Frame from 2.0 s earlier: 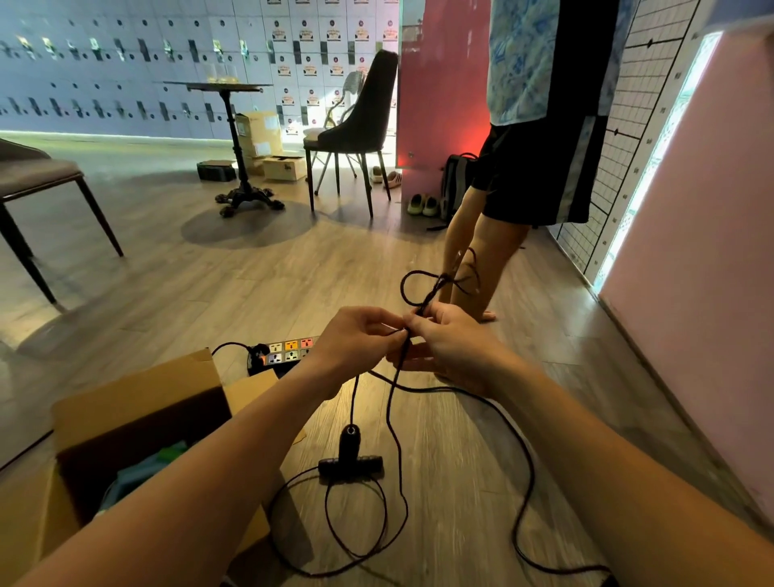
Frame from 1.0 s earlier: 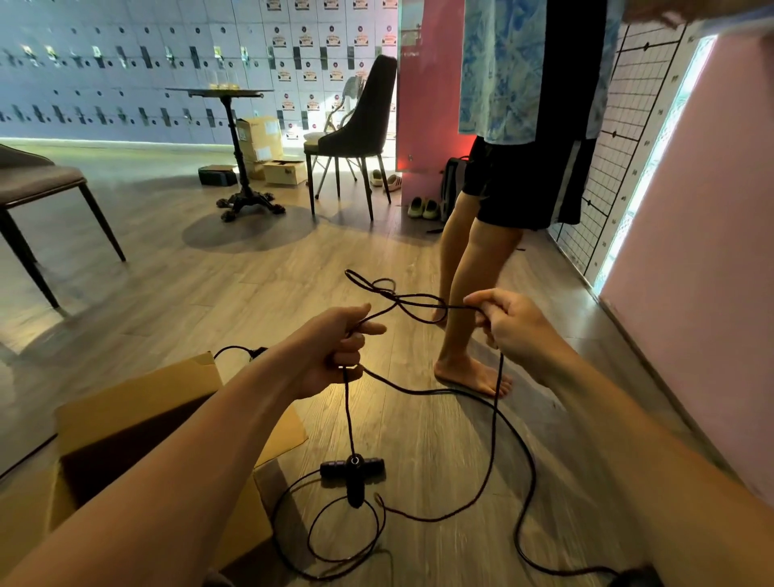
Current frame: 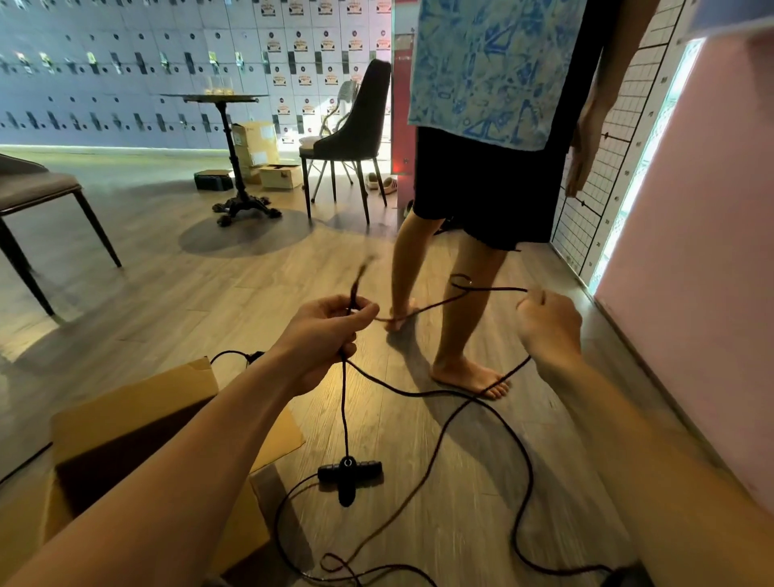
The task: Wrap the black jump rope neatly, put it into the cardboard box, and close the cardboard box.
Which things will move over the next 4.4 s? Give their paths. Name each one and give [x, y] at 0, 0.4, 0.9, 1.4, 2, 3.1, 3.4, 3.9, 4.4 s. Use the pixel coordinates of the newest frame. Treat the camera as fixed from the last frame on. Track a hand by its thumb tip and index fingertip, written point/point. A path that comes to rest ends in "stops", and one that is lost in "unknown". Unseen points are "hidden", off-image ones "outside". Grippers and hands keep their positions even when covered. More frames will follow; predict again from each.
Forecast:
black jump rope: [347, 477] [365, 479] [365, 491] [327, 483] [359, 404] [351, 404] [354, 330] [281, 275] [370, 359]
left hand: [374, 309]/[372, 309] [384, 299]/[401, 316] [364, 295]/[372, 305] [390, 324]/[389, 326] [382, 303]/[362, 340] [403, 388]/[385, 393] [388, 301]/[370, 334] [279, 243]/[293, 245] [400, 313]/[394, 369]
right hand: [542, 289]/[524, 317] [425, 307]/[415, 294] [494, 274]/[472, 283] [388, 310]/[378, 310] [548, 285]/[538, 304] [432, 279]/[418, 293] [445, 278]/[429, 290] [381, 351]/[402, 385] [432, 273]/[422, 276]

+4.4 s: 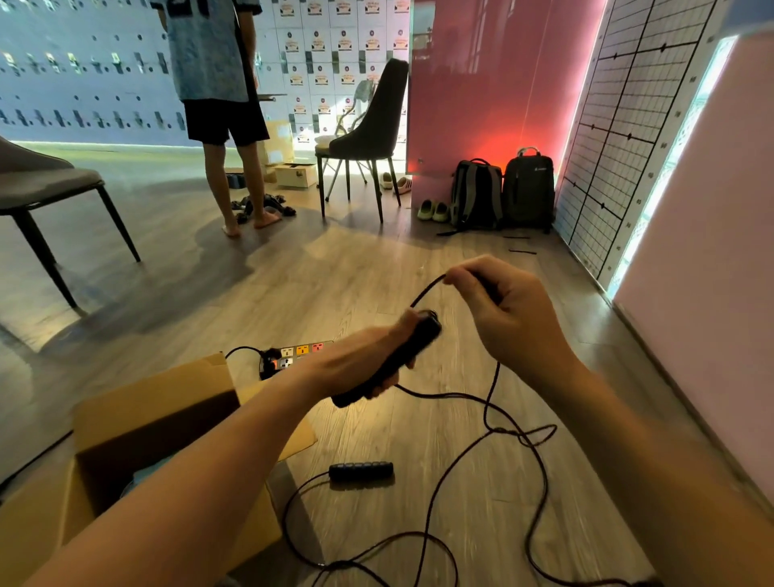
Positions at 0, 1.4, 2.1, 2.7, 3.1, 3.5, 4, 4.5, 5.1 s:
black jump rope: [389, 359] [346, 274] [354, 333] [337, 290] [294, 275] [262, 280] [391, 359] [322, 262] [386, 371]
left hand: [422, 314]/[413, 370] [300, 223]/[373, 239] [376, 328]/[360, 351] [309, 230]/[362, 268] [254, 254]/[293, 246] [218, 263]/[256, 258] [414, 313]/[404, 373] [298, 247]/[328, 235] [395, 325]/[406, 377]
right hand: [455, 273]/[444, 277] [431, 338]/[430, 347] [461, 307]/[473, 337] [474, 304]/[488, 343] [452, 323]/[450, 341] [466, 319]/[473, 342] [460, 284]/[470, 312] [442, 330]/[459, 371] [464, 298]/[453, 299]

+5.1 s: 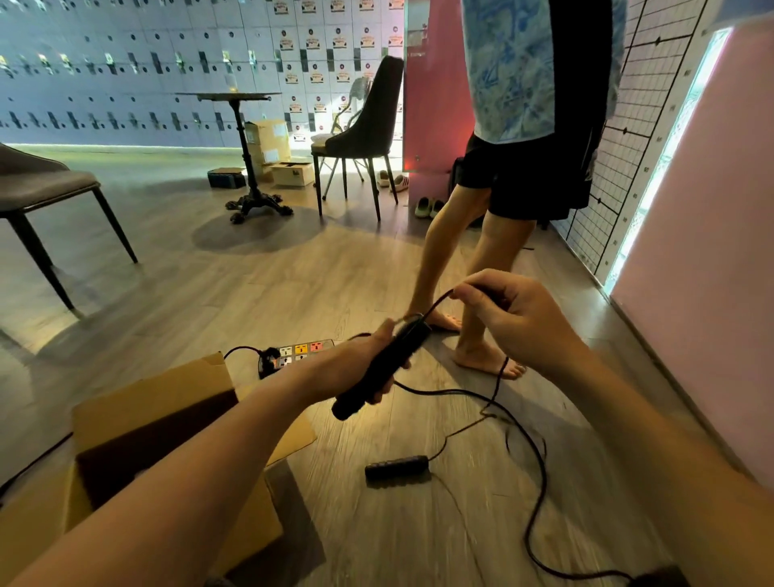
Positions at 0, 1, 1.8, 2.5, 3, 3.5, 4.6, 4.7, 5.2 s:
black jump rope: [383, 368] [359, 345] [279, 265] [400, 367] [292, 258] [226, 287] [356, 293] [340, 271] [325, 283]
left hand: [392, 322]/[403, 373] [368, 304]/[373, 351] [262, 247]/[289, 243] [417, 300]/[422, 383] [248, 232]/[302, 227] [200, 266]/[232, 270] [328, 235]/[387, 273] [299, 240]/[345, 242] [335, 275]/[345, 303]
right hand: [460, 294]/[449, 295] [427, 317]/[420, 331] [424, 374]/[448, 397] [450, 285]/[454, 331] [447, 322]/[443, 332] [468, 308]/[464, 335] [476, 296]/[478, 329] [455, 307]/[465, 345] [405, 318]/[424, 343]

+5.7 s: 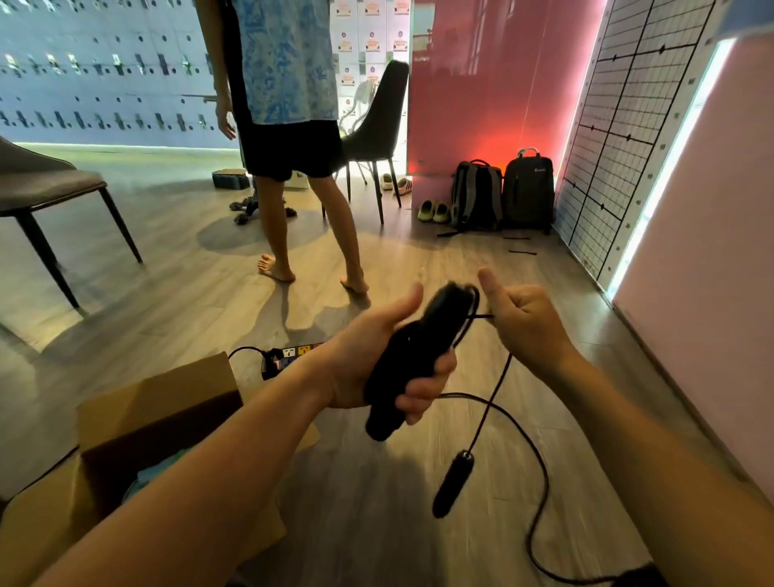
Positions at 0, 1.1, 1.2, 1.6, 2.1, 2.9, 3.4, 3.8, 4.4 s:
black jump rope: [417, 357] [412, 379] [409, 361] [392, 308] [362, 329] [393, 324] [381, 314] [368, 312] [304, 323]
left hand: [420, 281]/[440, 363] [431, 328]/[432, 399] [425, 306]/[436, 370] [343, 247]/[393, 253] [355, 266]/[378, 303] [381, 270]/[382, 297] [331, 253]/[343, 271] [343, 266]/[350, 293] [299, 286]/[307, 328]
right hand: [475, 276]/[491, 332] [455, 300]/[474, 346] [455, 302]/[471, 351] [417, 365]/[416, 373] [434, 387]/[415, 353] [453, 258]/[423, 268] [467, 238]/[406, 245] [417, 260]/[363, 288] [308, 272]/[290, 307]

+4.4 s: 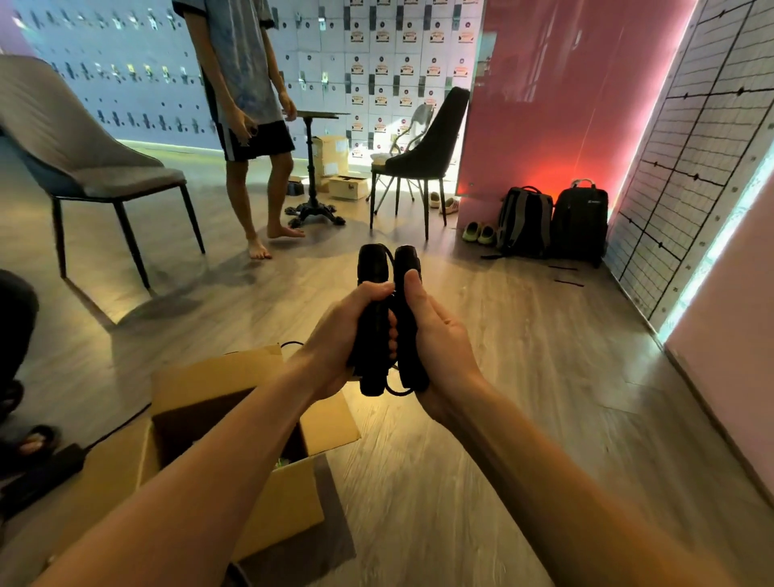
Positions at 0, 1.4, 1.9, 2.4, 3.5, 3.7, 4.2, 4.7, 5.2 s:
black jump rope: [388, 321] [204, 416] [206, 447] [208, 447] [307, 415] [307, 415] [307, 415] [307, 415] hidden
cardboard box: [224, 454] [224, 454] [224, 454] [224, 454] [335, 433] [337, 434] [335, 428] [338, 433] [334, 408]
left hand: [391, 288]/[394, 325] [201, 430]/[193, 427] [200, 483]/[191, 487] [203, 488]/[185, 495] [275, 439]/[282, 422] [245, 428]/[226, 425] [275, 388]/[279, 397] [282, 443]/[269, 442] [262, 459]/[269, 451]
right hand: [402, 277]/[378, 306] [209, 428]/[222, 423] [201, 479]/[215, 483] [222, 477]/[231, 471] [383, 442]/[380, 444] [397, 416]/[397, 405] [389, 374]/[395, 377] [378, 425]/[399, 415] [392, 387]/[401, 408]

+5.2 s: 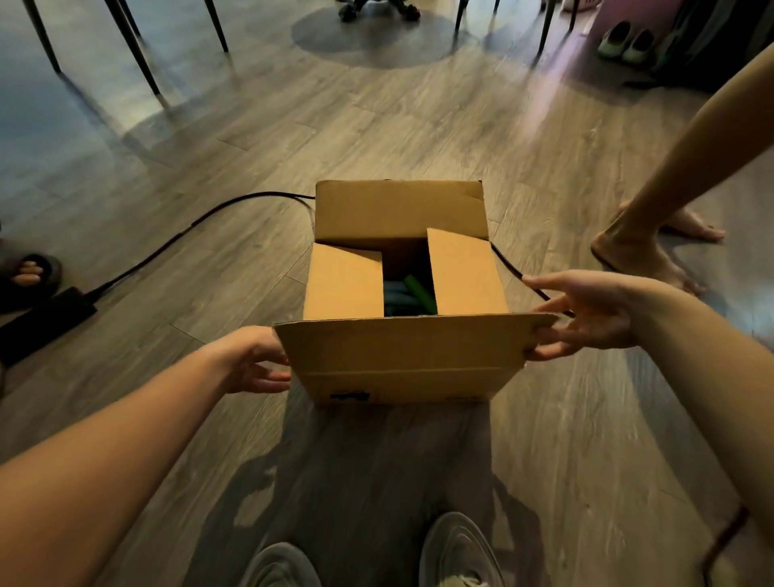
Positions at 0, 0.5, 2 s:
cardboard box: [405, 297] [401, 293] [409, 332]
left hand: [293, 357]/[303, 347] [297, 335]/[316, 333] [400, 350]/[388, 307]
right hand: [517, 280]/[520, 314] [482, 296]/[505, 286] [404, 353]/[400, 310]

